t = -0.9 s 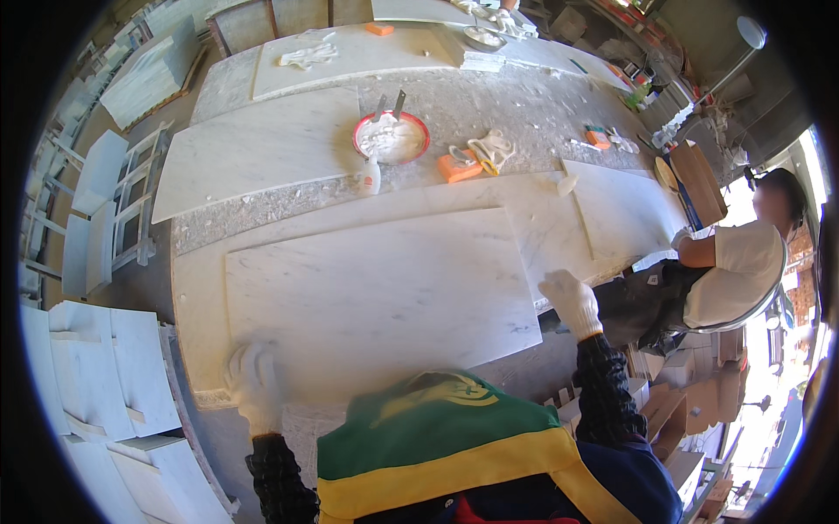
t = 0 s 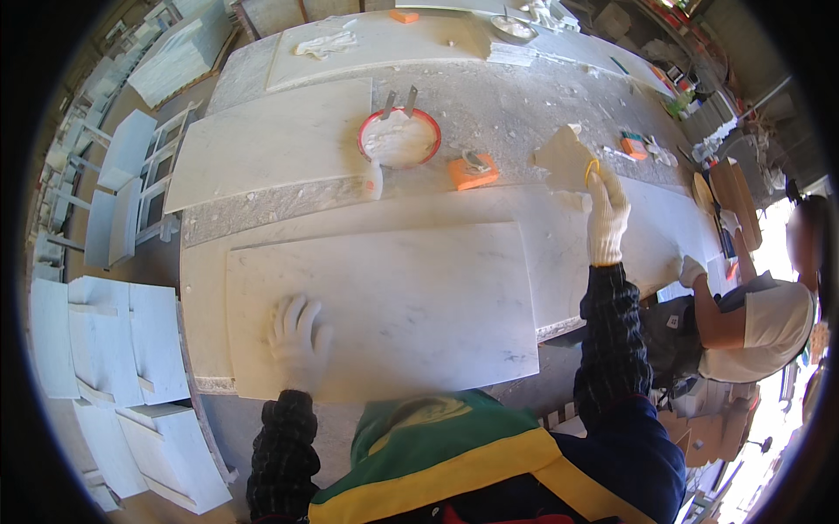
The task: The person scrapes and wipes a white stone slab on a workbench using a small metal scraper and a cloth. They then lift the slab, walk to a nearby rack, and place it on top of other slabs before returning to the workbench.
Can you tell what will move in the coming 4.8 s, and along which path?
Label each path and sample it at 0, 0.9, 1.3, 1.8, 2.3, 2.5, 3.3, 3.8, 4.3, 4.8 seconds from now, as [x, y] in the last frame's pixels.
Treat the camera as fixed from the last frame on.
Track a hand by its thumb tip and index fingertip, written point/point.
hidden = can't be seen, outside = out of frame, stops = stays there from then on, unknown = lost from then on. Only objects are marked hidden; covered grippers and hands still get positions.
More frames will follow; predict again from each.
white cloth rag with yellow trim: [569, 160] [458, 362] [490, 250] [300, 282] [293, 291] [392, 273] [377, 324] [238, 366] [367, 378] [543, 379]
left hand: [323, 329]/[313, 305] [308, 346]/[299, 324] [305, 350]/[294, 328] [311, 349]/[295, 324] [287, 352]/[269, 329] [282, 347]/[267, 326] [266, 378]/[256, 360] [235, 427]/[224, 414] [259, 363]/[256, 344] [308, 349]/[300, 332]
right hand: [591, 177]/[589, 169] [451, 362]/[453, 321] [485, 248]/[507, 213] [297, 291]/[288, 242] [290, 302]/[284, 255] [381, 276]/[391, 227] [382, 316]/[386, 275] [243, 368]/[221, 337] [363, 372]/[350, 343] [542, 376]/[550, 354]

